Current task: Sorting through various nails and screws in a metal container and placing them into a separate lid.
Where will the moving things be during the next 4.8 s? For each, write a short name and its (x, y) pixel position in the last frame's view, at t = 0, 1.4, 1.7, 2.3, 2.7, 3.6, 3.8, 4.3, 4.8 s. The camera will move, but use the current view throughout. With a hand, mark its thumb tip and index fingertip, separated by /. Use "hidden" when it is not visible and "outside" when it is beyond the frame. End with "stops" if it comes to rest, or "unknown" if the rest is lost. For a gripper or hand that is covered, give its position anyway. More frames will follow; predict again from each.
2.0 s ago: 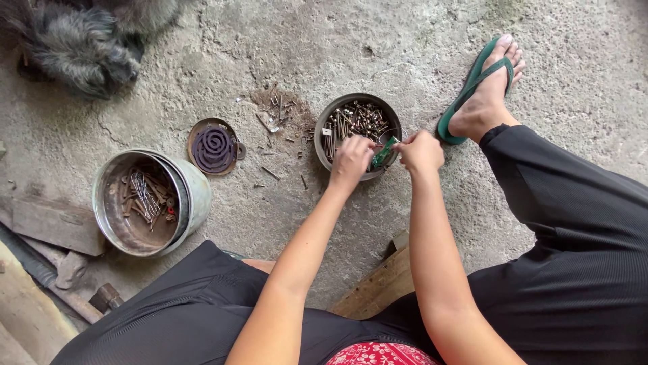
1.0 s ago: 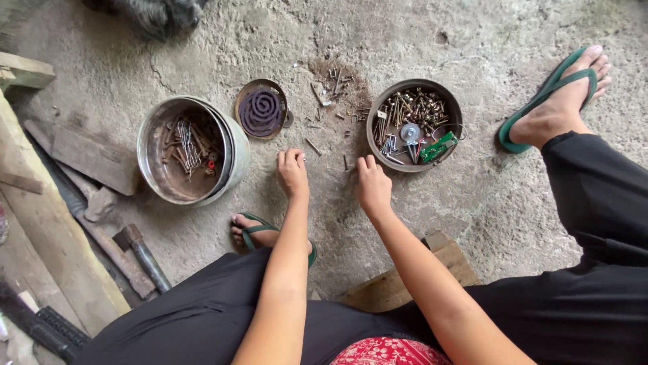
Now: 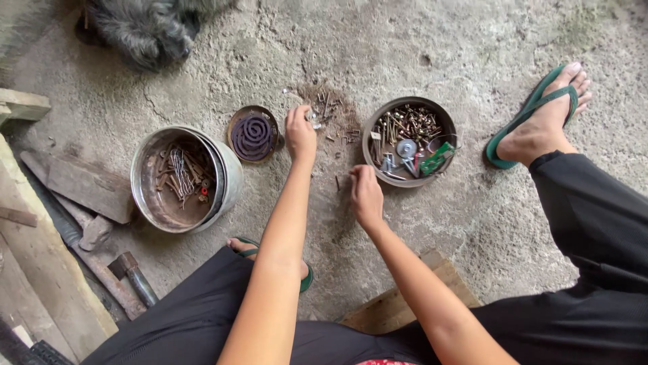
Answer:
round metal tin of screws: (409, 142) (432, 132) (415, 155) (407, 157) stops
small flat silver metal piece: (314, 121) hidden hidden hidden hidden (382, 148) (380, 150) (413, 132) (409, 134)
left hand: (304, 118)/(307, 108) (358, 105)/(354, 92) (378, 138)/(379, 131) (324, 130)/(324, 119) (327, 136)/(319, 131) (380, 140)/(378, 138) (379, 143)/(377, 141) (380, 172)/(384, 169) (389, 150)/(393, 136)
right hand: (351, 177)/(354, 172) (394, 165)/(396, 158) (398, 165)/(398, 159) (396, 149)/(399, 141) (434, 137)/(438, 134) (380, 152)/(392, 131) (380, 154)/(391, 136) (406, 138)/(419, 125) (402, 139)/(412, 128)

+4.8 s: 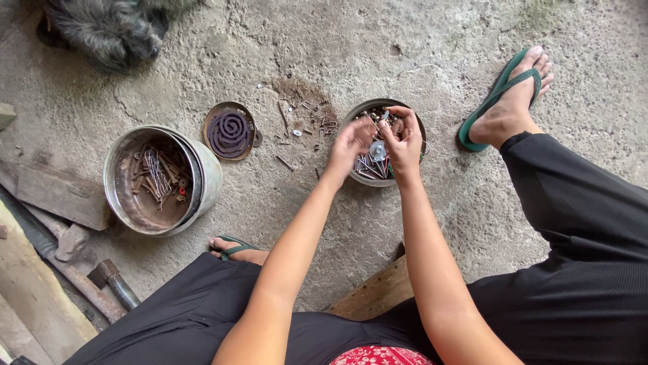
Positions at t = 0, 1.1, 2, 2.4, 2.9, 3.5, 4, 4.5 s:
small flat silver metal piece: (385, 116) (373, 114) (371, 116) (373, 118) hidden hidden hidden hidden
small silver washer: (297, 133) (297, 133) (297, 133) (297, 133) (297, 133) (297, 133) (311, 131) (338, 134)
left hand: (367, 134)/(370, 120) (372, 127)/(376, 101) (369, 129)/(374, 106) (370, 129)/(376, 109) (319, 123)/(322, 116) (286, 137)/(288, 132) (310, 127)/(308, 117) (333, 130)/(334, 117)
right hand: (379, 121)/(389, 110) (370, 121)/(377, 112) (369, 123)/(375, 115) (371, 121)/(377, 117) (414, 158)/(418, 142) (344, 133)/(325, 128) (347, 139)/(332, 134) (342, 135)/(341, 141)

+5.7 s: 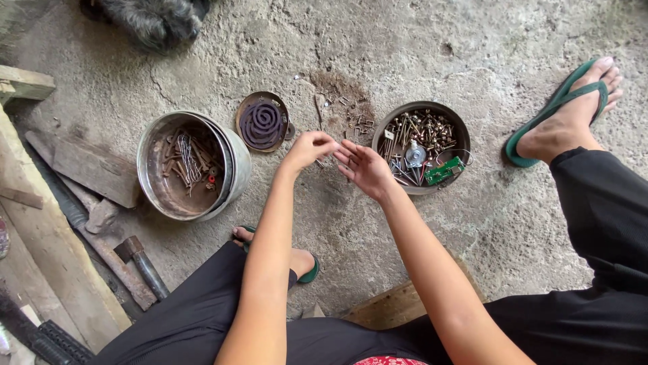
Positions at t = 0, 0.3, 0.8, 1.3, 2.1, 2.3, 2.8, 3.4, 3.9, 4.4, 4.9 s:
short dark screw: hidden hidden (349, 171) (352, 153) hidden hidden hidden hidden hidden hidden hidden
left hand: (336, 146)/(334, 147) (314, 127)/(311, 124) (325, 111)/(315, 112) (318, 114)/(313, 110) (310, 131)/(308, 125) (341, 122)/(344, 117) (392, 132)/(395, 128) (386, 121)/(392, 122) (387, 132)/(386, 120) (328, 115)/(333, 107) (314, 157)/(310, 157)
right hand: (362, 145)/(343, 140) (360, 148)/(345, 146) (347, 175)/(358, 172) (350, 154)/(351, 159) (431, 141)/(432, 142) (433, 136)/(426, 146) (419, 139)/(414, 136) (437, 133)/(433, 129) (446, 134)/(438, 115) (421, 135)/(416, 114) (408, 149)/(406, 134)

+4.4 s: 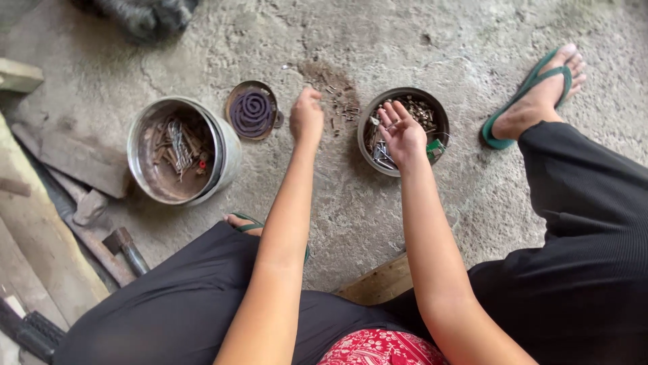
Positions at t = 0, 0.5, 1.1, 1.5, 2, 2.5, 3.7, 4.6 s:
long steel nail: hidden hidden (331, 137) (370, 123) (374, 116) (373, 129) hidden hidden
left hand: (311, 103)/(317, 95) (300, 147)/(296, 146) (336, 134)/(339, 130) (366, 118)/(370, 120) (370, 119)/(373, 100) (373, 133)/(371, 123) (310, 128)/(306, 126) (335, 136)/(335, 135)
right hand: (400, 119)/(395, 100) (388, 132)/(386, 119) (375, 130)/(371, 125) (394, 125)/(381, 120) (414, 123)/(416, 102) (408, 128)/(410, 116) (335, 133)/(324, 132) (384, 110)/(378, 113)

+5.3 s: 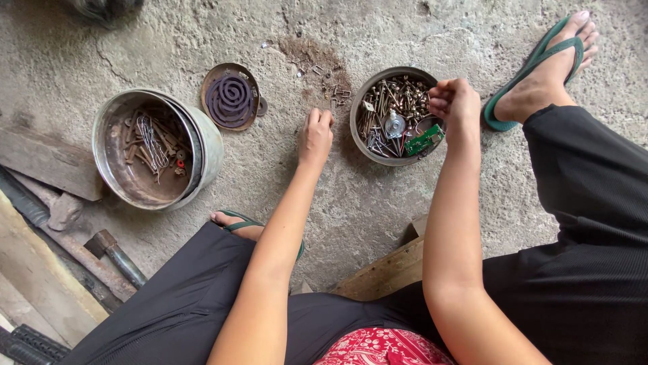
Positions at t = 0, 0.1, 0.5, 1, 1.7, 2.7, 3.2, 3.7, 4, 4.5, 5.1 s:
left hand: (328, 124)/(330, 120) (329, 123)/(332, 119) (372, 112)/(368, 115) (299, 129)/(299, 126) (320, 71)/(320, 70) (330, 83)/(331, 76) (341, 86)/(336, 82) (332, 84)/(333, 90) (324, 89)/(321, 91) (326, 94)/(327, 92) (338, 103)/(337, 98)
right hand: (455, 81)/(440, 84) (443, 96)/(429, 97) (419, 115)/(410, 116) (341, 102)/(341, 81) (348, 99)/(350, 98) (343, 67)/(343, 62) (342, 61)/(344, 59) (357, 87)/(356, 85) (356, 100)/(357, 95) (353, 102)/(350, 101) (414, 99)/(418, 94)

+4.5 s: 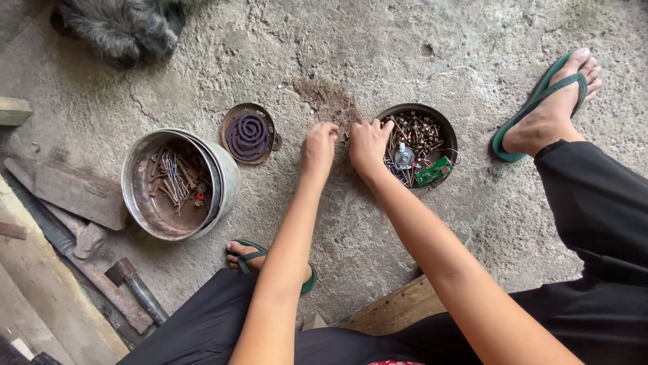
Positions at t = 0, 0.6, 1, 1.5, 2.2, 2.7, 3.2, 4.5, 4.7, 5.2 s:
left hand: (334, 130)/(336, 128) (347, 137)/(346, 132) (369, 132)/(367, 129) (329, 128)/(329, 128) (351, 133)/(347, 137) (307, 109)/(309, 104) (330, 120)/(325, 120) (322, 115)/(320, 118) (290, 96)/(293, 95) (296, 96)/(298, 92)
right hand: (361, 137)/(359, 136) (420, 135)/(424, 130) (445, 127)/(446, 122) (441, 129)/(438, 125) (422, 126)/(419, 124) (378, 137)/(378, 135) (358, 122)/(344, 119) (354, 136)/(334, 131) (353, 135)/(341, 135) (342, 161)/(336, 151)

